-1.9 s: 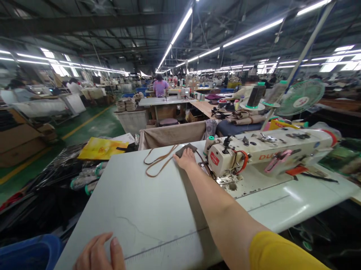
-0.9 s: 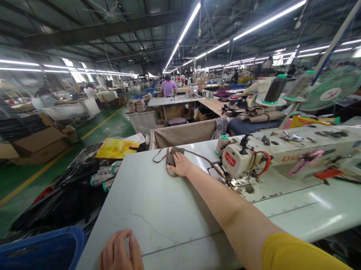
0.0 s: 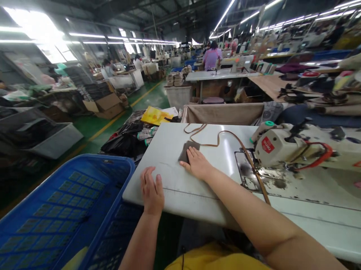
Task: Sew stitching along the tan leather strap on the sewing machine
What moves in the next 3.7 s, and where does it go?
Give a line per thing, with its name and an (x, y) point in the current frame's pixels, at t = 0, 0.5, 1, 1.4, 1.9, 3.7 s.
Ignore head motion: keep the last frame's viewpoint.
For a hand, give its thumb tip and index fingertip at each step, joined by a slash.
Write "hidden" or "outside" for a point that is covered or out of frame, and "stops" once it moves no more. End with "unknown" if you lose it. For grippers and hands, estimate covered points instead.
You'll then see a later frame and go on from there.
dark grey fabric piece: (189, 151) (153, 221) (171, 152) (156, 224) (235, 203) (229, 167)
left hand: (157, 175)/(156, 167) (118, 196)/(118, 186) (139, 204)/(138, 191) (133, 206)/(130, 194) (157, 190)/(155, 181) (153, 194)/(153, 188)
right hand: (178, 160)/(187, 149) (161, 230)/(152, 224) (169, 160)/(167, 153) (166, 214)/(150, 214) (244, 223)/(228, 204) (225, 181)/(216, 171)

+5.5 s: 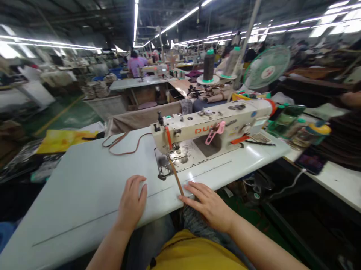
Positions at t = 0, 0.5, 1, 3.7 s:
tan leather strap: (173, 168) (173, 172) (175, 170) (169, 177)
left hand: (144, 185)/(145, 179) (149, 187)/(154, 181) (135, 182)/(140, 176) (221, 123)/(207, 105)
right hand: (196, 205)/(180, 196) (176, 194)/(173, 188) (172, 174)/(167, 170) (172, 176)/(173, 173)

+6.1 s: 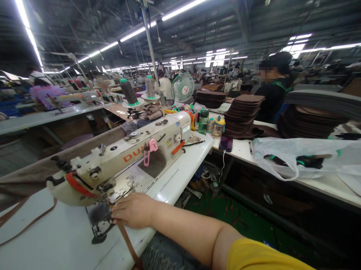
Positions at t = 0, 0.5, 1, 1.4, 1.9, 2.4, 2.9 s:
right hand: (111, 223)/(115, 217) (111, 223)/(115, 217) (112, 221)/(113, 218) (112, 219)/(106, 217) (112, 218)/(106, 217) (111, 218)/(105, 217) (112, 221)/(107, 221)

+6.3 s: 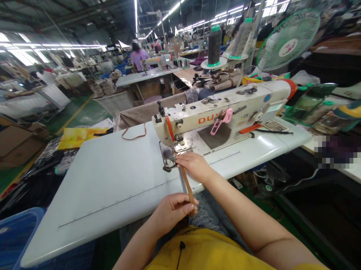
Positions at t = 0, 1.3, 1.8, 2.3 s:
left hand: (195, 205)/(198, 206) (191, 196)/(194, 197) unknown

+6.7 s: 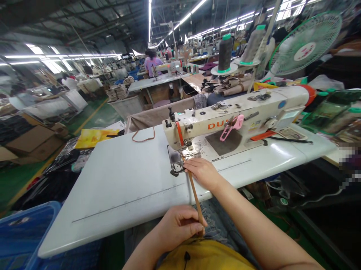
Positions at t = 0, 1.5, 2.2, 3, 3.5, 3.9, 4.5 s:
tan leather strap: (189, 172) (216, 159) (215, 160) (211, 164) (207, 165) stops
left hand: (204, 227)/(206, 227) (191, 160)/(192, 158) (196, 164)/(196, 161) (193, 168)/(195, 169) (193, 172)/(195, 170) (191, 168)/(193, 167) (186, 162)/(189, 162)
right hand: (185, 170)/(182, 166) (212, 147)/(203, 153) (211, 148)/(202, 156) (205, 154)/(198, 163) (200, 158)/(196, 167) (198, 159)/(193, 166) (196, 160)/(191, 162)

